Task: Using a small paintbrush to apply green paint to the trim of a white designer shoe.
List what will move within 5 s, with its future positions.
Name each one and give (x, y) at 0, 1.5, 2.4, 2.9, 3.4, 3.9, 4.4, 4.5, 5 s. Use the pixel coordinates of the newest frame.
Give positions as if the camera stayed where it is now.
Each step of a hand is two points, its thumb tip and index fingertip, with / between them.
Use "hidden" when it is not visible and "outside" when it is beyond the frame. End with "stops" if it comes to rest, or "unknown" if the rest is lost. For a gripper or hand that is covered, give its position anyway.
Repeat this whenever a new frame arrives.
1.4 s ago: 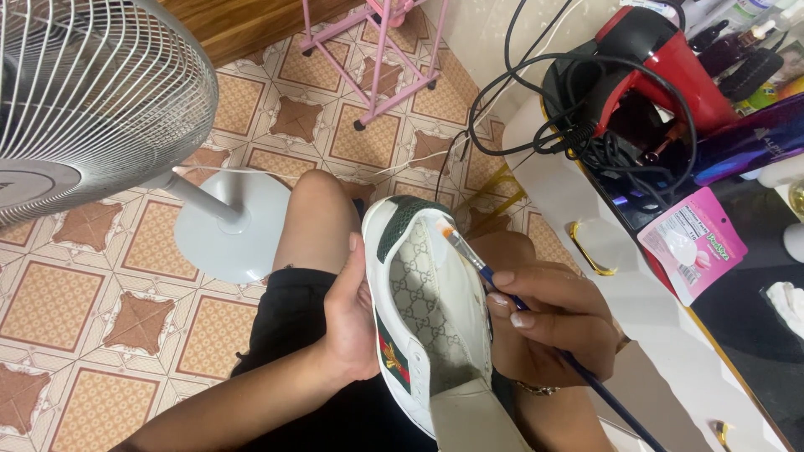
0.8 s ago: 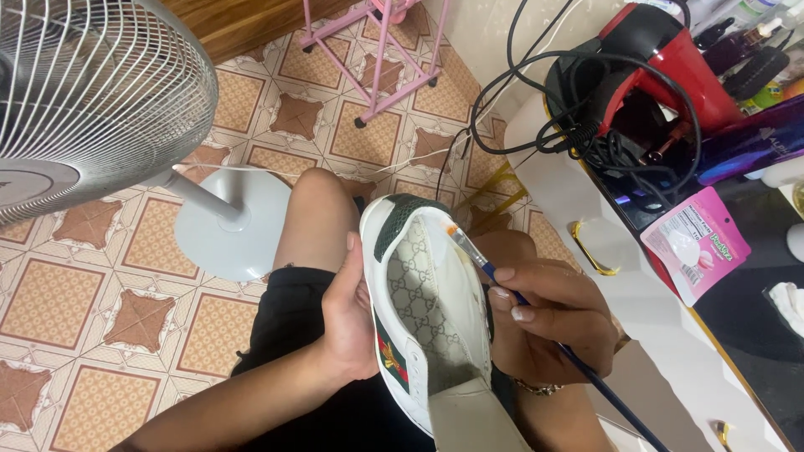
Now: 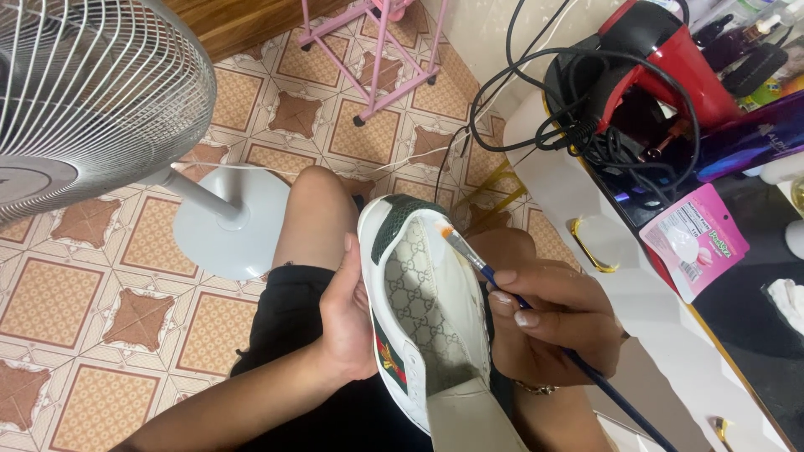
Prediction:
white sneaker with green heel tab: (426, 329) (423, 325) (423, 327) (371, 302) (373, 305) (424, 323) (422, 329) stops
blue-handled paintbrush: (550, 334) (548, 332) (553, 343) (798, 352) (802, 348) (666, 361) (548, 337) stops
left hand: (349, 239)/(411, 232) (346, 238)/(406, 227) (347, 238)/(408, 230) (301, 230)/(353, 220) (304, 232)/(357, 224) (353, 230)/(423, 232) (354, 237)/(412, 235) stops
right hand: (497, 288)/(539, 311) (498, 288)/(534, 309) (506, 294)/(542, 318) (747, 286)/(759, 313) (732, 274)/(741, 298) (661, 317)/(670, 337) (493, 295)/(536, 319) stops

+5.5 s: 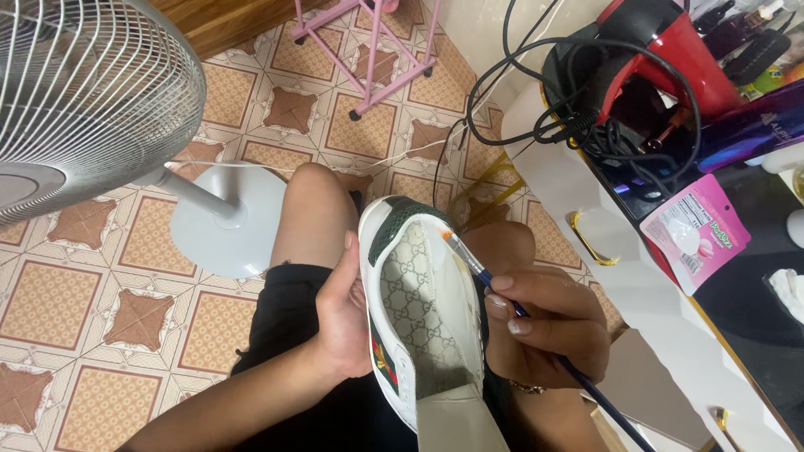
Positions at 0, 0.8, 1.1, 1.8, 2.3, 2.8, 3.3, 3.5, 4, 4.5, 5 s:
blue-handled paintbrush: (543, 339) (547, 341) (546, 338) (545, 340) (551, 344) (553, 340) (556, 343) (560, 347) (558, 348) (555, 344) (565, 342)
right hand: (490, 295)/(530, 319) (497, 299)/(536, 321) (498, 298)/(537, 321) (495, 300)/(534, 322) (504, 305)/(542, 327) (507, 300)/(545, 319) (509, 298)/(547, 316) (515, 303)/(555, 323) (510, 304)/(549, 324) (508, 302)/(546, 322) (516, 298)/(556, 316)

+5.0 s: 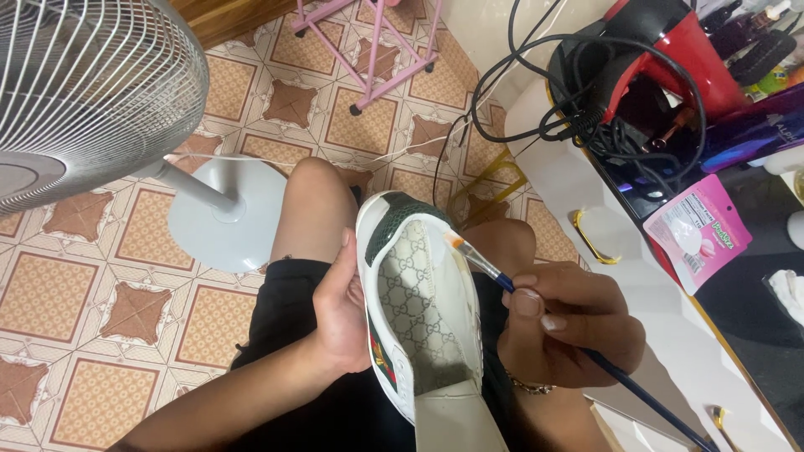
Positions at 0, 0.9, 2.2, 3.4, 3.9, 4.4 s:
white sneaker with green heel tab: (418, 323) (418, 325) (360, 294) (366, 279) (414, 293) (405, 291)
blue-handled paintbrush: (572, 336) (600, 329) (683, 343) (785, 360) (610, 325) (516, 327)
left hand: (347, 235)/(403, 230) (350, 238)/(412, 236) (293, 218)/(339, 208) (307, 218)/(353, 208) (341, 211)/(402, 208) (343, 214)/(403, 210)
right hand: (522, 292)/(562, 311) (547, 272)/(588, 291) (663, 318)/(668, 329) (722, 280)/(740, 303) (540, 276)/(578, 288) (450, 260)/(479, 279)

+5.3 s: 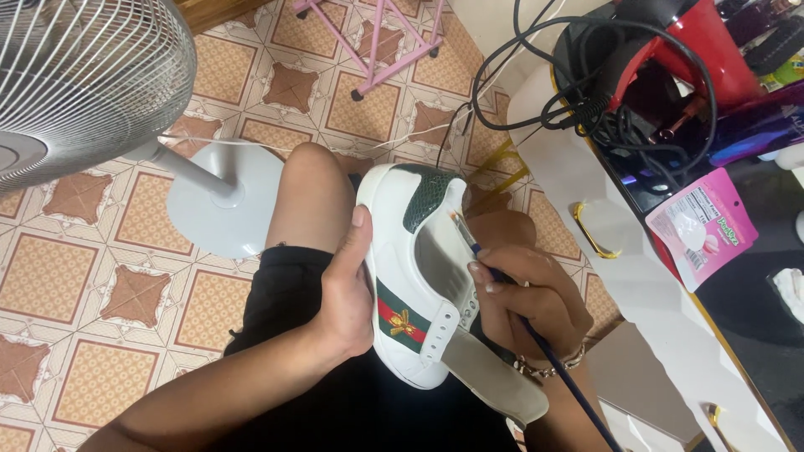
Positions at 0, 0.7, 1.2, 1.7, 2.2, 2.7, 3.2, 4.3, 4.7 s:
blue-handled paintbrush: (530, 329) (537, 335) (529, 336) (528, 339) (537, 342) (536, 347) (519, 337) (511, 336) (508, 340)
left hand: (356, 210)/(417, 201) (358, 213)/(419, 206) (365, 216)/(418, 210) (366, 217)/(419, 210) (367, 218)/(422, 215) stops
right hand: (472, 266)/(502, 288) (478, 269)/(507, 294) (462, 267)/(491, 290) (467, 278)/(494, 304) (457, 278)/(484, 299) (457, 279)/(485, 303) (457, 269)/(485, 294) (447, 265)/(465, 279) (439, 269)/(458, 280)

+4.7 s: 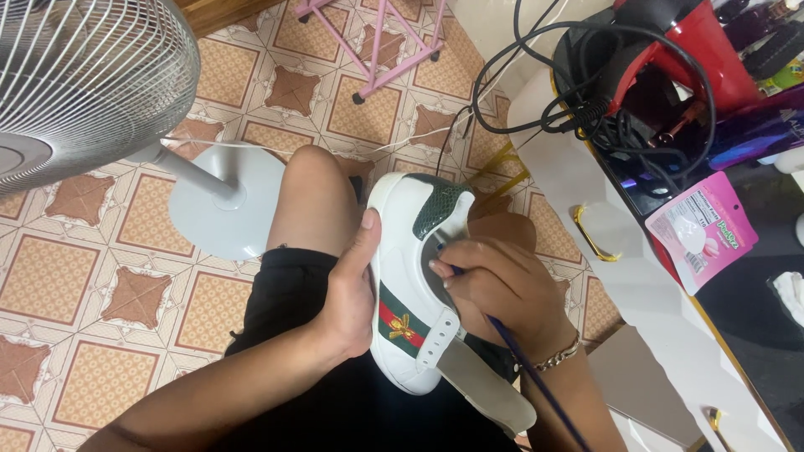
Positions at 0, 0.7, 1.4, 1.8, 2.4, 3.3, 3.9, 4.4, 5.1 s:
white sneaker with green heel tab: (418, 286) (389, 280) (397, 287) (403, 292) (404, 284) (437, 261) (462, 315) (436, 258) (435, 269)
blue-handled paintbrush: (507, 339) (666, 319) (782, 309) (784, 303) (629, 320) (591, 242) (632, 243) (601, 285) (534, 377)
left hand: (366, 214)/(425, 222) (319, 206)/(378, 203) (328, 213)/(387, 215) (331, 212)/(402, 215) (325, 211)/(396, 203) (253, 238)/(374, 200) (338, 254)/(418, 274) (334, 260)/(400, 220) (338, 276)/(410, 223)
right hand: (439, 270)/(457, 280) (603, 265)/(641, 290) (756, 281)/(777, 300) (761, 292)/(779, 307) (602, 291)/(622, 303) (596, 274)/(579, 252) (642, 230)/(624, 237) unknown

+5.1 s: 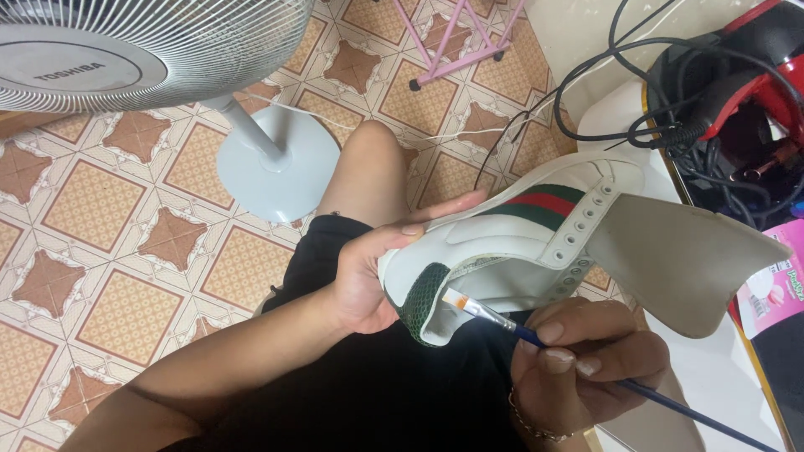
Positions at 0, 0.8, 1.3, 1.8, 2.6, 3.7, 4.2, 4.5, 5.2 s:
white sneaker with green heel tab: (509, 249) (516, 249) (518, 251) (516, 249) (493, 224) (488, 234) (498, 225) (508, 229) (509, 230)
blue-handled paintbrush: (601, 372) (607, 374) (603, 376) (596, 365) (567, 277) (671, 298) (648, 346) (617, 364) (581, 376)
left hand: (414, 235)/(483, 201) (417, 237)/(488, 203) (419, 238)/(488, 204) (418, 236)/(485, 204) (431, 234)/(476, 180) (425, 232)/(473, 186) (411, 221)/(464, 196) (413, 227)/(469, 201) (412, 230)/(470, 202)
right hand: (556, 343)/(592, 356) (570, 343)/(603, 359) (571, 349)/(606, 369) (574, 339)/(610, 359) (509, 269)/(518, 267) (624, 283)/(632, 289) (629, 327)/(651, 331) (584, 323)/(621, 334) (567, 345)/(609, 364)

